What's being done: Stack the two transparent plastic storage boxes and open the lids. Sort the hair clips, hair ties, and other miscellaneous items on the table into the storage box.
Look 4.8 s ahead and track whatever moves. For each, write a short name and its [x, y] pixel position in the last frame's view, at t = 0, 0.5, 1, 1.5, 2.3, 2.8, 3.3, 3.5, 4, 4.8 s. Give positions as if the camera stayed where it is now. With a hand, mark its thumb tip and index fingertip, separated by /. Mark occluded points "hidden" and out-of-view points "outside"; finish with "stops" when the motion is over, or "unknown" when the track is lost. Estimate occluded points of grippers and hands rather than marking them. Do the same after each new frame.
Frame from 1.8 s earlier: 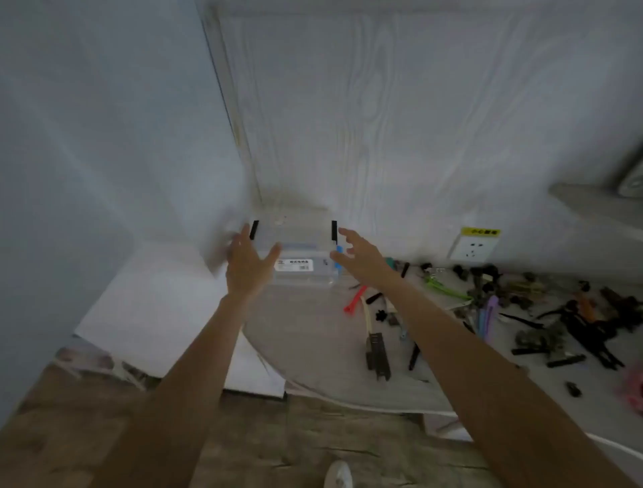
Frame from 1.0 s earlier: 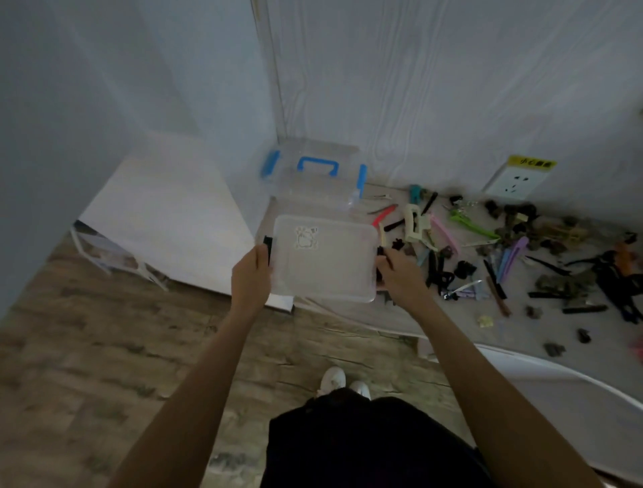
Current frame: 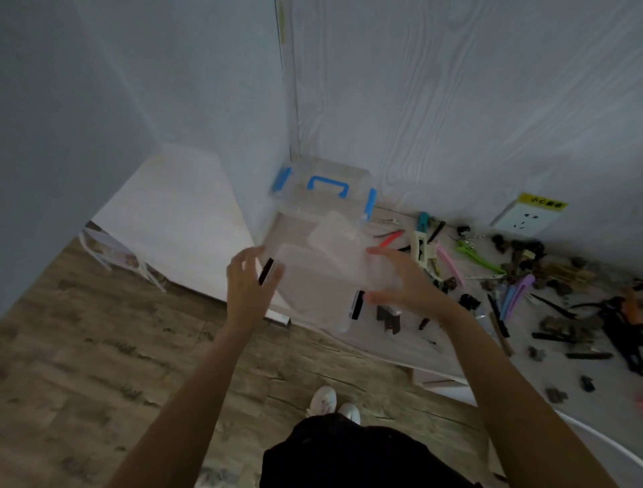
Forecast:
clear box with black latches: [310, 288] [288, 257] [304, 267] [323, 272] [318, 269] stops
clear lid with sticker: [354, 252] [371, 276] [353, 312] hidden hidden hidden hidden hidden hidden hidden
clear lid with blue handle: [327, 187] [327, 187] [327, 187] [327, 187] [327, 187] [347, 183] [339, 173] [333, 177] stops
brown rectangular claw clip: [389, 318] [389, 318] [389, 318] [389, 318] [389, 318] [389, 318] [389, 318] [389, 318] [389, 318] [428, 297]
left hand: [283, 263]/[266, 250] [278, 291]/[287, 288] [304, 292]/[311, 286] [314, 256]/[312, 240] [303, 198]/[288, 198] [290, 186]/[291, 187] [311, 228]/[301, 228] [297, 216]/[290, 211] [386, 231]/[385, 213] [472, 289]/[456, 258]
right hand: [360, 295]/[366, 250] [377, 322]/[385, 266] [372, 293]/[368, 274] [384, 257]/[385, 245] [355, 232]/[357, 212] [371, 205]/[368, 195] [377, 158]/[381, 164] [378, 185]/[385, 180] [427, 256]/[443, 236] [465, 311]/[506, 305]

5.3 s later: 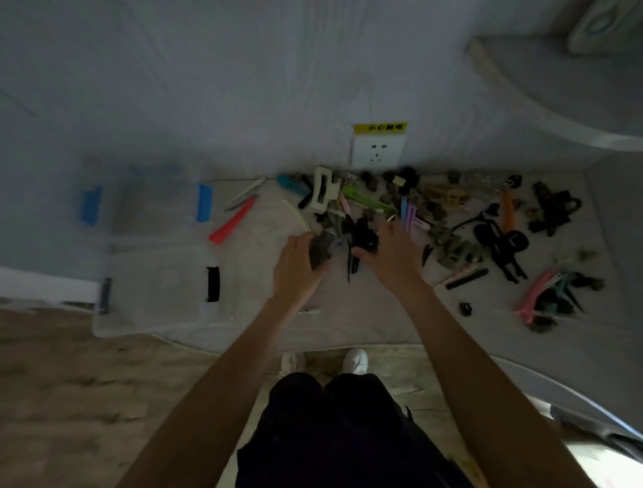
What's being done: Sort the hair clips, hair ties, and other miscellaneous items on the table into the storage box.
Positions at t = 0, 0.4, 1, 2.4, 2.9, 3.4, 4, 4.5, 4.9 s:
brown rectangular claw clip: [320, 250] [267, 237] [147, 201] [183, 220] stops
black looped claw clip: [360, 241] [358, 240] [198, 186] [134, 224] stops
cream rectangular claw clip: [323, 188] [323, 188] [323, 188] [323, 188] [320, 216] [318, 214] [222, 183] [159, 203] [147, 212]
olive wavy claw clip: [455, 248] [455, 248] [455, 248] [455, 248] [455, 248] [451, 241] [307, 209] [167, 187] [157, 182]
left hand: [328, 257]/[313, 237] [270, 242]/[258, 231] [136, 197]/[130, 183] [273, 206]/[279, 180] [321, 231]/[320, 197] [321, 223]/[316, 200] [226, 189]/[210, 170] [158, 209]/[150, 201] [149, 211]/[141, 211]
right hand: [355, 242]/[377, 218] [349, 237]/[371, 214] [224, 192]/[226, 179] [307, 221]/[328, 198] [384, 229]/[394, 213] [443, 265]/[455, 236] [302, 195]/[309, 191] [158, 171]/[174, 160] [133, 178]/[151, 157]

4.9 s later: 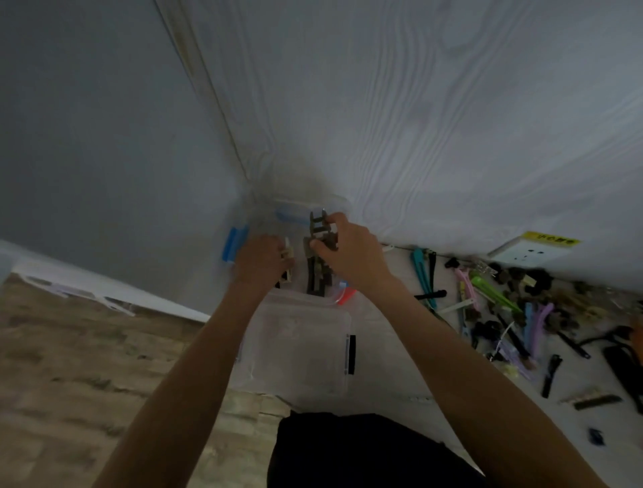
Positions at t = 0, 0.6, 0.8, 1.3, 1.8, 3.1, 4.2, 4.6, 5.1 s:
olive wavy claw clip: [323, 239] [311, 267] [311, 267] [311, 267] [311, 267] [311, 267] [311, 267] [311, 267] hidden
tan claw clip: [576, 306] [576, 306] [576, 306] [576, 306] [576, 306] [414, 288] [274, 260] [277, 265] [277, 265]
large black claw clip: [642, 377] [642, 377] [642, 377] [642, 377] [642, 377] [502, 319] [283, 232] [290, 234] [290, 234]
long bright pink hair clip: outside outside outside outside outside [614, 406] stops
left hand: [293, 258]/[281, 254] [299, 244]/[300, 237] [363, 250]/[365, 244] [570, 348]/[580, 319] [591, 341]/[597, 301] [416, 297]/[416, 302] [257, 255]/[255, 241] [451, 300]/[462, 288] [620, 363]/[633, 338]
right hand: [313, 235]/[328, 216] [346, 267]/[338, 257] [409, 290]/[399, 277] [630, 412]/[631, 392] [632, 413]/outside [517, 324]/[509, 323] [316, 248]/[297, 226] [497, 321]/[490, 303] outside

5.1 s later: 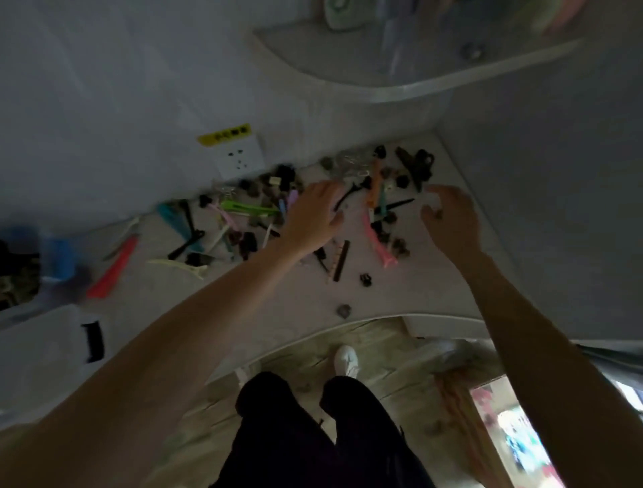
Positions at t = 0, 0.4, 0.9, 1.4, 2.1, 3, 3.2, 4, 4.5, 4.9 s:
silver metal claw clip: [353, 166] [361, 171] [315, 193] [293, 189] [79, 231] [19, 292] [14, 295] [9, 297] stops
dark brown ring claw clip: [415, 166] [412, 165] [348, 197] [344, 185] [178, 236] [15, 259] [30, 265] [39, 272] stops
long cream hair clip: [179, 267] [179, 267] [179, 267] [179, 267] [179, 267] hidden hidden [197, 272] [216, 312] [207, 328]
left hand: [340, 211]/[343, 185] [363, 182]/[361, 152] [316, 201]/[310, 183] [284, 199]/[284, 178] [71, 245]/[49, 233] outside outside [180, 275]/[187, 254] [208, 321]/[205, 309] [202, 336]/[200, 322]
right hand: [426, 209]/[430, 191] [405, 174]/[412, 152] [350, 204]/[348, 186] [352, 194]/[347, 183] [179, 232]/[161, 222] outside/[15, 240] [7, 266]/[20, 244] [268, 273]/[266, 266] [254, 268]/[258, 265] [226, 257]/[223, 245]

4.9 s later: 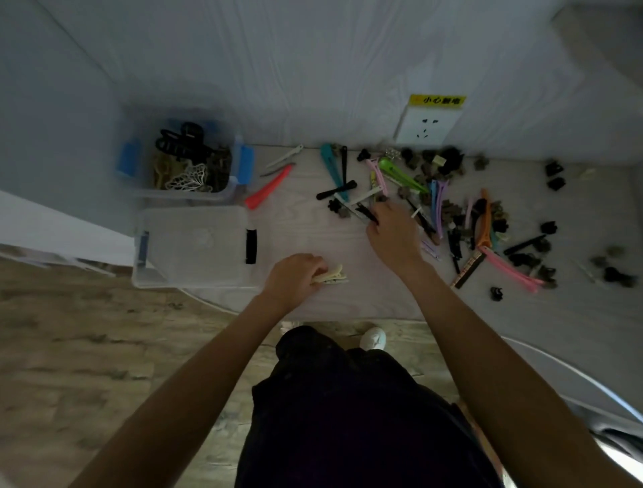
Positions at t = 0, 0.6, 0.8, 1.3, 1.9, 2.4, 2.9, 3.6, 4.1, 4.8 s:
long cream hair clip: [330, 274] [326, 263] [324, 249] [204, 255] hidden hidden hidden [204, 276] [204, 276] hidden
thin white hair clip: [335, 281] [332, 268] [332, 253] [220, 258] [207, 250] [207, 250] [207, 250] [207, 250] hidden hidden
black and mint hair clips: [368, 212] [368, 215] [364, 211] [212, 221] [206, 232] [206, 232] [206, 232] [206, 232] [206, 232] hidden
long red hair clip: [268, 187] [268, 187] [268, 187] [268, 187] [268, 187] [297, 184] [309, 173] [323, 201] [260, 202] [195, 268]
white and grey hair clips: [282, 160] [282, 160] [282, 160] [282, 160] [282, 160] [282, 160] [295, 173] [313, 193] [244, 196] [189, 275]
long teal hair clip: [334, 169] [334, 169] [334, 169] [334, 169] [334, 169] [334, 169] [331, 165] [348, 187] [316, 183] [190, 240]
black duckbill hair clip: [336, 190] [336, 190] [336, 190] [336, 190] [336, 190] [336, 190] [331, 200] [361, 205] [339, 188] [193, 229]
left hand: [325, 279]/[324, 265] [314, 269]/[318, 254] [309, 255]/[315, 242] [203, 257]/[201, 244] [280, 205]/[287, 194] [290, 197]/[300, 171] [295, 171]/[293, 148] [311, 207]/[309, 190] [257, 213]/[256, 193] [157, 237]/[162, 234]
right hand: [375, 219]/[372, 205] [367, 229]/[372, 233] [357, 220]/[360, 224] [215, 221]/[217, 222] [340, 207]/[331, 196] [373, 211]/[370, 209] [336, 189]/[341, 164] [372, 204]/[372, 196] [338, 199]/[335, 216] [198, 228]/[206, 223]

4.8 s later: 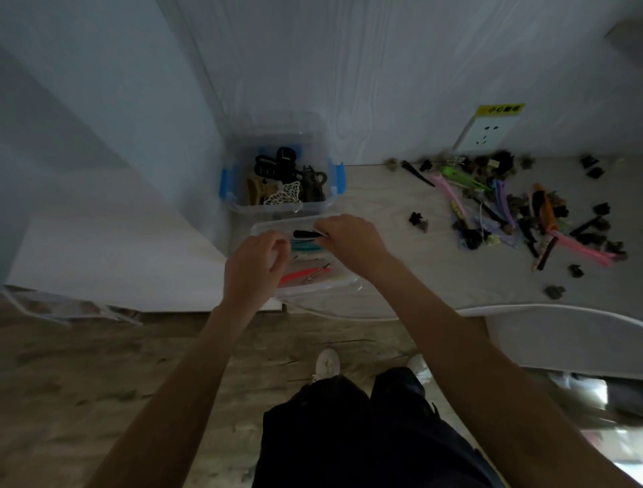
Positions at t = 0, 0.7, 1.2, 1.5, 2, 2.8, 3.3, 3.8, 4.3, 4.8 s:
long teal hair clip: [305, 246] [283, 263] stops
black duckbill hair clip: [309, 234] [307, 258] hidden hidden hidden hidden hidden hidden hidden hidden
light pink hair clip: [449, 194] [449, 194] [460, 208] [459, 204] [428, 175] [415, 185] [381, 202] [313, 263] stops
slim black hair clip: [417, 173] [417, 173] [417, 173] [418, 167] [414, 181] [415, 186] [387, 197] [306, 248] hidden hidden
bunch of lilac and black hair clips: [496, 231] hidden hidden hidden [468, 217] [471, 208] [469, 201] [325, 221] [326, 245] [326, 245]
left hand: [286, 242]/[284, 241] [415, 231]/[421, 216] [448, 198]/[454, 192] [446, 203]/[446, 196] [423, 183]/[419, 175] [402, 189]/[400, 183] [368, 205]/[372, 197] [302, 260]/[301, 244] [312, 233]/[313, 227] [444, 228]/[454, 208]
right hand: [319, 231]/[320, 228] [480, 250]/[478, 235] [501, 241]/[493, 225] [515, 234]/[506, 224] [474, 216]/[481, 216] [480, 210]/[477, 209] [467, 199]/[458, 213] [324, 220]/[324, 238] [385, 226]/[372, 217] [494, 246]/[489, 228]

